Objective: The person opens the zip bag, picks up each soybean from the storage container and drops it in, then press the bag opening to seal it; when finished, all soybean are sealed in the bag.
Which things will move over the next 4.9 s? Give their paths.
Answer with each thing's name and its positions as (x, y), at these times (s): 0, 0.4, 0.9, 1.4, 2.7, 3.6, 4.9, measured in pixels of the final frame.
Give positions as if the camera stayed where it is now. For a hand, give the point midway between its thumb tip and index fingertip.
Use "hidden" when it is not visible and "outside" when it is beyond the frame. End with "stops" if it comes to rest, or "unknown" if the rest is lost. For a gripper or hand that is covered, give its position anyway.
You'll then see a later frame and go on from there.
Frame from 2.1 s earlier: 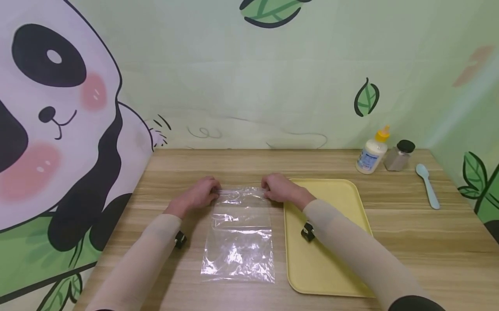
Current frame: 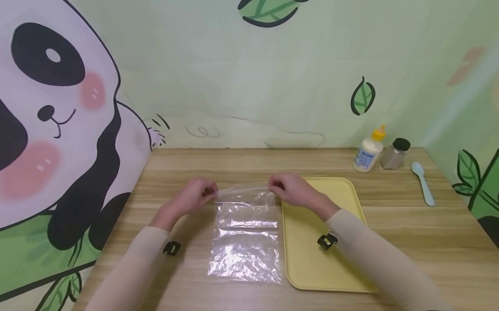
clear plastic zip bag: (246, 233) (250, 235) (250, 231) (253, 224) (278, 221) (285, 223) (282, 224)
left hand: (217, 193) (219, 195) (221, 194) (227, 190) (242, 186) (251, 187) (251, 191)
right hand: (265, 187) (270, 189) (277, 188) (286, 183) (310, 182) (319, 182) (287, 185)

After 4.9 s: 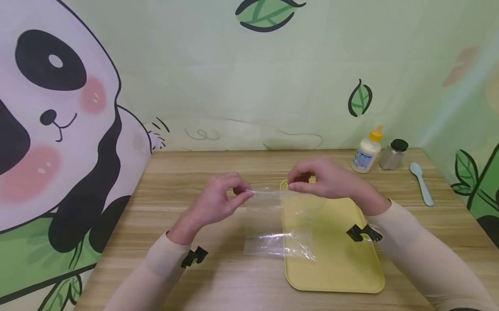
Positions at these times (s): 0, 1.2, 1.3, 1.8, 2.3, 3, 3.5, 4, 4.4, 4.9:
left hand: (249, 192) (253, 191) (256, 191) (268, 194) (275, 196) (276, 199) (277, 205) (277, 210) (279, 213) (277, 217)
right hand: (285, 186) (284, 189) (284, 189) (284, 189) (283, 190) (283, 188) (283, 185) (281, 181) (280, 178) (280, 175)

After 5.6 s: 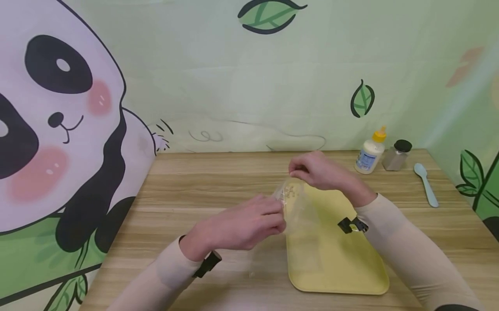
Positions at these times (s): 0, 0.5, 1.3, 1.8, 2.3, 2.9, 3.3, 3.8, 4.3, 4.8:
clear plastic zip bag: (284, 236) (283, 234) (282, 225) (282, 225) (282, 225) (280, 224) (275, 225) (269, 226) stops
left hand: (274, 226) (275, 219) (269, 192) (266, 187) (265, 191) (261, 191) (256, 191) (250, 193) (246, 193) (244, 195)
right hand: (285, 174) (286, 175) (286, 177) (285, 177) (285, 178) (284, 178) (287, 177) (292, 180) (294, 184) (297, 189)

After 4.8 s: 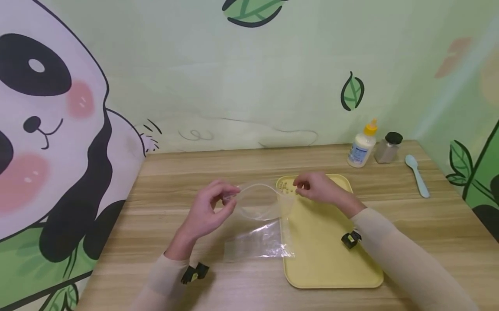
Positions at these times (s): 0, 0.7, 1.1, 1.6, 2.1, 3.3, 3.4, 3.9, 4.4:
small yellow soybean: (296, 192) (296, 192) (295, 192) (295, 193) (294, 190) (287, 179) (285, 179) (272, 183) (265, 191)
right hand: (290, 186) (290, 188) (289, 190) (289, 191) (289, 188) (282, 178) (280, 178) (270, 183) (262, 191)

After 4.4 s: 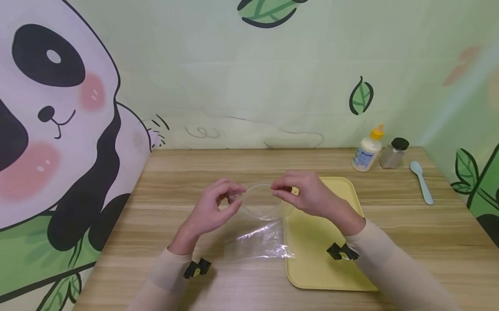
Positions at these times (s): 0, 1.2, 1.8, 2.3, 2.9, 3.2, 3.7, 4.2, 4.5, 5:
right hand: (269, 190) (279, 178) (286, 179) (288, 183) (288, 187) stops

